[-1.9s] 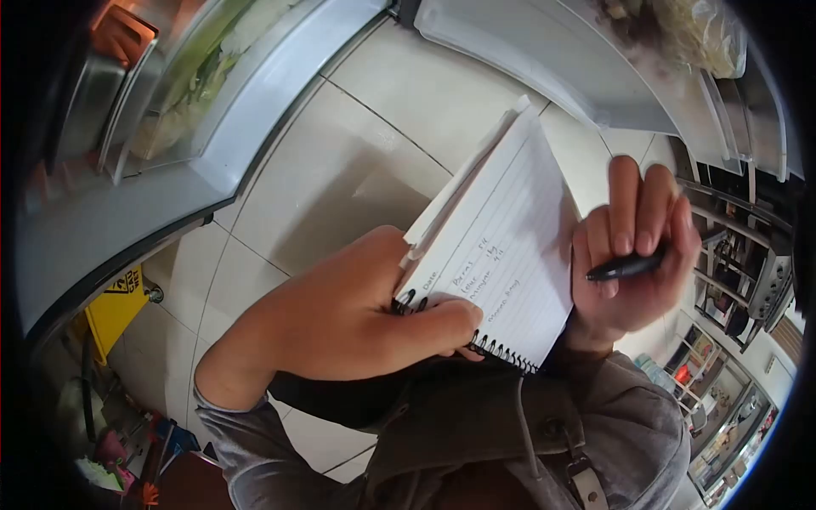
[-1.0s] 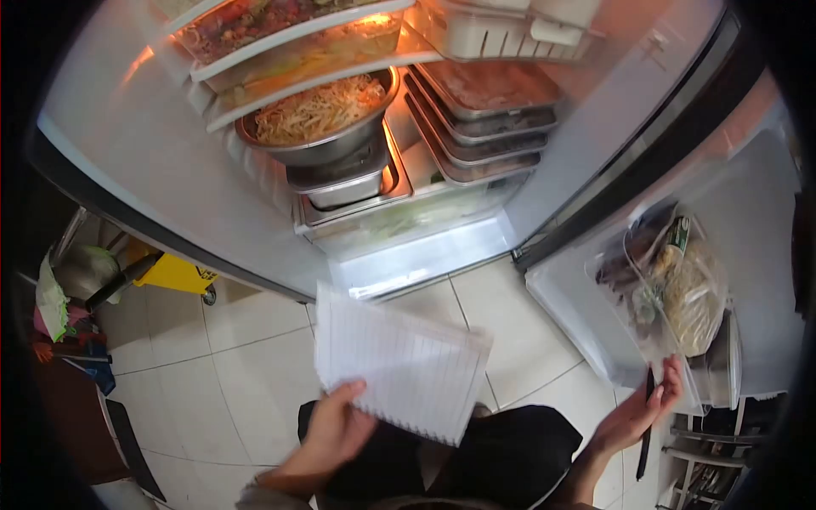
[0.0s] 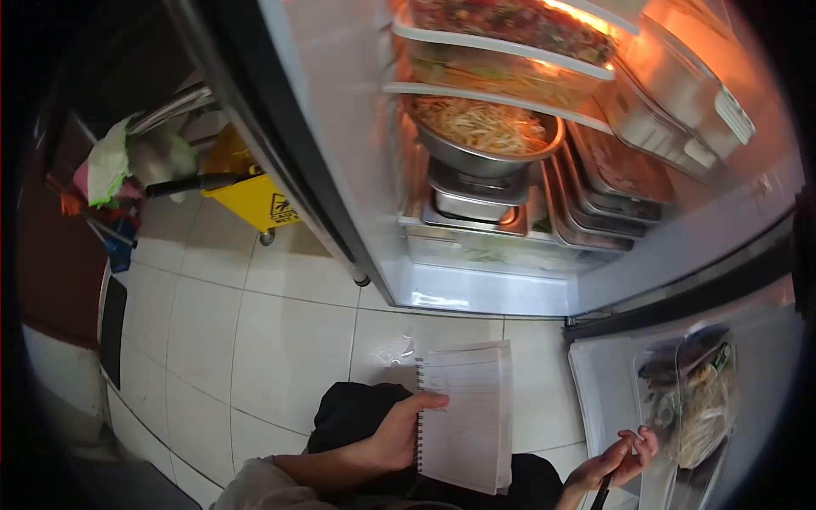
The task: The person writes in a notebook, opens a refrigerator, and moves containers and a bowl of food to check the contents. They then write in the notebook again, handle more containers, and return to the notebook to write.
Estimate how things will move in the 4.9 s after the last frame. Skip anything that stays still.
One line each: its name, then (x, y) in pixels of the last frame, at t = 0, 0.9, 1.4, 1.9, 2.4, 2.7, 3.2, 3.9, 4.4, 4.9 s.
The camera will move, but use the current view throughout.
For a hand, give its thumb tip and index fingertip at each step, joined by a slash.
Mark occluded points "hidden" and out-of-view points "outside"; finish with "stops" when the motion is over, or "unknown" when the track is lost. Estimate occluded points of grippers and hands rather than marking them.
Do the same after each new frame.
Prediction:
spiral notebook: (464, 416) outside hidden hidden hidden hidden hidden hidden hidden hidden
left hand: (440, 395)/(463, 397) outside unknown

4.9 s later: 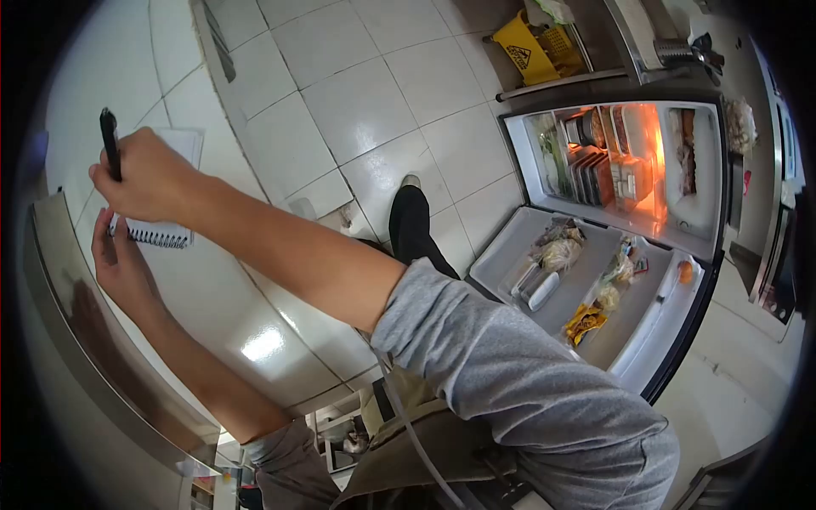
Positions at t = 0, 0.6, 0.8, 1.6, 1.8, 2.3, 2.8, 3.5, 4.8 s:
spiral notebook: (168, 191) (149, 198) (143, 206) stops
black pen: (112, 150) (289, 143) (514, 177) (615, 189) (597, 199) hidden hidden hidden hidden
small clear four-compartment food container: (640, 178) (640, 178) (640, 178) (635, 182) (625, 186) (581, 206) (539, 233) (543, 229) (607, 208)
left hand: (118, 219)/(109, 209) (114, 234)/(103, 217) (103, 260)/(90, 244) (385, 199)/(387, 183) (383, 186)/(387, 164) (492, 120)/(487, 96) (628, 176)/(615, 172) (598, 187)/(592, 179) (613, 161)/(605, 172)
right hand: (102, 172)/(121, 190) (258, 101)/(253, 126) (504, 166)/(504, 156) (630, 189)/(624, 187) (609, 197)/(603, 196) (569, 230)/(560, 229) (528, 261)/(522, 261) (533, 255)/(527, 255) (592, 230)/(583, 223)

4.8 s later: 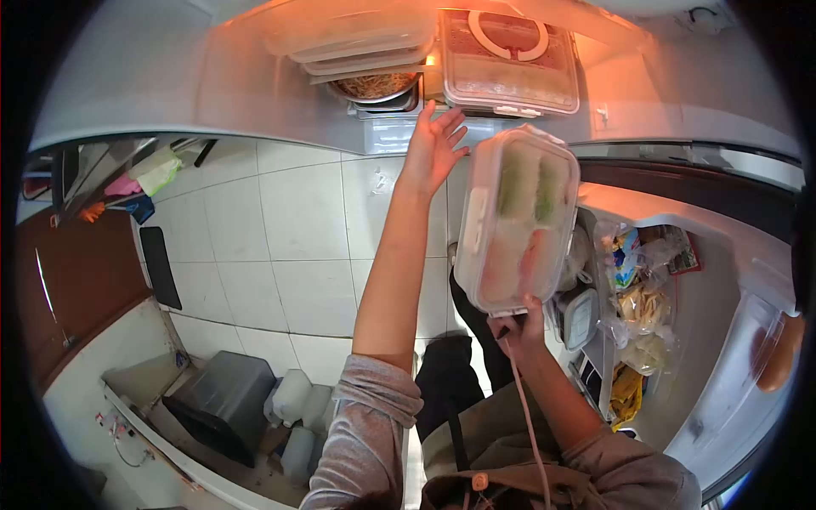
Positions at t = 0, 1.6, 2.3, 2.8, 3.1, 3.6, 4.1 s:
left hand: (429, 102)/(458, 110) outside outside stops
right hand: (524, 297)/(507, 289) (374, 334)/(369, 321) outside outside stops

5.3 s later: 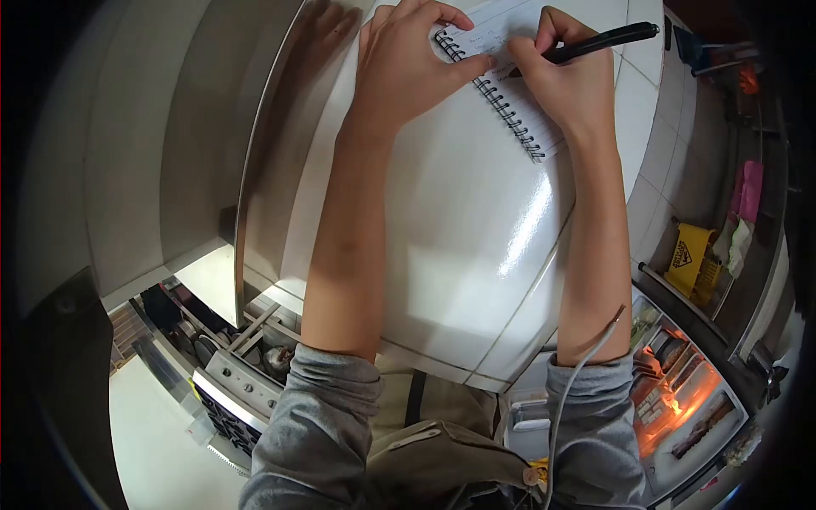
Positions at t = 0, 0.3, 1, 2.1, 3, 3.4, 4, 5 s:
black pen: (581, 50) (587, 49) (593, 48) (594, 47) (599, 46) (608, 50) (585, 55) (585, 56)
right hand: (523, 42)/(548, 60) (523, 43)/(549, 60) (540, 39)/(561, 56) (539, 39)/(564, 57) (545, 36)/(565, 55) (560, 36)/(578, 57) (525, 52)/(552, 64) (528, 52)/(553, 71)

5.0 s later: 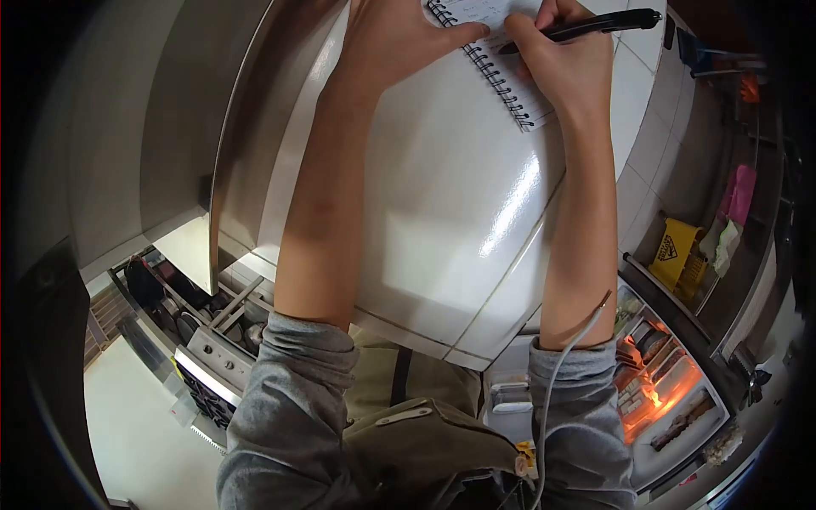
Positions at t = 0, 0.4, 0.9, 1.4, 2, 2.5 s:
right hand: (521, 22)/(546, 42) (522, 20)/(546, 39) (526, 21)/(551, 39) (533, 22)/(555, 41) (538, 19)/(557, 39) (542, 16)/(563, 37)

